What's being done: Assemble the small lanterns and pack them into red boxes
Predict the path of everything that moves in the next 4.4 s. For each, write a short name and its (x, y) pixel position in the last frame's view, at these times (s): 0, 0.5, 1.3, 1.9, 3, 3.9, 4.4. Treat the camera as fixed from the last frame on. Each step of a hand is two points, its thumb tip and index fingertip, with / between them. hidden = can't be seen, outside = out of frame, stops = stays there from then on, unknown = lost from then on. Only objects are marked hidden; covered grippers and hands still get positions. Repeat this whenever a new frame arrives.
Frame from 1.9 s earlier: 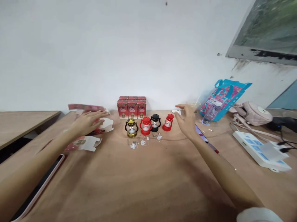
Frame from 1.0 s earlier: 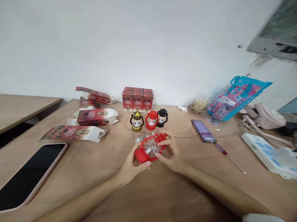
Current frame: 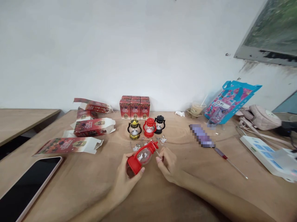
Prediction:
small red lantern: (143, 157) (146, 164) (142, 163) (138, 161) (138, 160) (140, 164) (140, 166)
white battery cover: hidden hidden hidden (141, 162) (144, 158) (145, 164) (146, 166)
left hand: (143, 166)/(136, 157) (143, 171)/(137, 165) unknown
right hand: (158, 157)/(161, 164) (160, 148)/(164, 157) (173, 138)/(174, 139) (143, 162)/(141, 159) (164, 137)/(162, 139) (149, 162)/(147, 164) (149, 163)/(147, 166)

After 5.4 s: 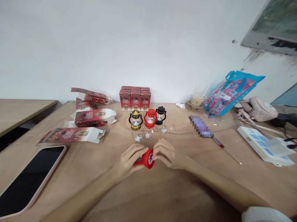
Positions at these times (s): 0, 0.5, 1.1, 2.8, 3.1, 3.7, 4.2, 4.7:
small red lantern: (145, 158) (143, 153) (144, 154) (176, 107) (173, 105) (170, 113) (170, 116) (170, 116)
white battery cover: (152, 157) (171, 129) (172, 129) (172, 129) (172, 129) (172, 129) hidden hidden
left hand: (146, 164)/(149, 150) (144, 159)/(144, 144) (144, 160)/(145, 144) (180, 109)/(182, 110) (177, 109)/(177, 112) (177, 116)/(178, 117) (150, 148)/(150, 143) (140, 151)/(141, 152)
right hand: (155, 157)/(154, 159) (171, 125)/(171, 127) (153, 159)/(150, 154) unknown

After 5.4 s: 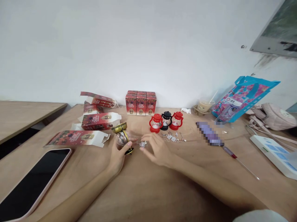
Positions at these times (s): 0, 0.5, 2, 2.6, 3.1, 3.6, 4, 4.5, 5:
small gold lantern: (123, 138) (123, 138) (126, 142) (127, 143) (124, 144) (139, 135) (127, 140) (133, 147) (132, 150)
left hand: (132, 142)/(127, 136) (136, 143)/(126, 136) (136, 148)/(130, 137) (136, 150)/(131, 138) (133, 146)/(128, 134) (136, 147)/(143, 146) (135, 144)/(127, 133) (144, 153)/(138, 144) (142, 155)/(137, 144)
right hand: (141, 149)/(140, 144) (146, 145)/(145, 146) (138, 137)/(134, 141) (139, 136)/(133, 141) (146, 131)/(143, 130) (144, 142)/(138, 142) (154, 153)/(148, 143) (153, 135)/(156, 137) (142, 143)/(139, 145)

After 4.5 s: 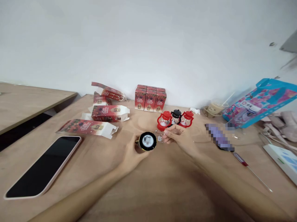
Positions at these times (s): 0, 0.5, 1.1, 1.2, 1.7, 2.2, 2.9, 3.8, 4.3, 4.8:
small gold lantern: (146, 142) (145, 143) (145, 143) (145, 143) (138, 137) (135, 133) stops
left hand: (152, 148)/(146, 138) (149, 150)/(145, 138) (149, 150)/(145, 138) (148, 150)/(145, 138) (143, 142)/(136, 133) stops
right hand: (163, 131)/(166, 133) (152, 138)/(149, 140) (152, 139)/(148, 144) (152, 140)/(148, 145) (158, 130)/(156, 130) (153, 137)/(154, 139) (142, 130)/(140, 131) (151, 128)/(149, 127) (141, 130)/(140, 130) (142, 141)/(133, 138)

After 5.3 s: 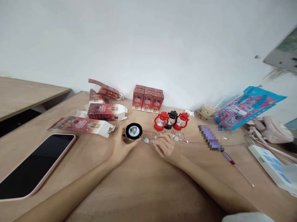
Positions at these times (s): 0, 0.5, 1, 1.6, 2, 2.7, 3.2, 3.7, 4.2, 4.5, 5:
white battery cover: (147, 141) (147, 141) (147, 141) (147, 141) (147, 141) (147, 141) (147, 141) (147, 141) (147, 129) (136, 135) (135, 135)
right hand: (156, 144)/(151, 143) (156, 143)/(162, 153) (156, 145)/(161, 154) (150, 144)/(148, 136) (148, 142)/(146, 138) (154, 141)/(149, 139) (153, 144)/(151, 141) (148, 142)/(148, 144) (150, 132)/(149, 129) (143, 137)/(135, 134) (142, 139)/(136, 138)

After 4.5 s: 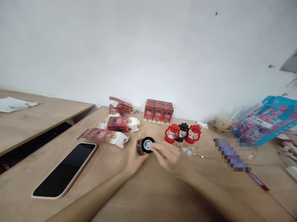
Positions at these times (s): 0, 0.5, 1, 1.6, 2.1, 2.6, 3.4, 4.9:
right hand: (156, 149)/(148, 145) (154, 150)/(149, 149) (154, 150)/(150, 148) (147, 157)/(144, 142) (148, 150)/(148, 140) (146, 150)/(145, 141) (165, 158)/(165, 159) (158, 154)/(152, 141)

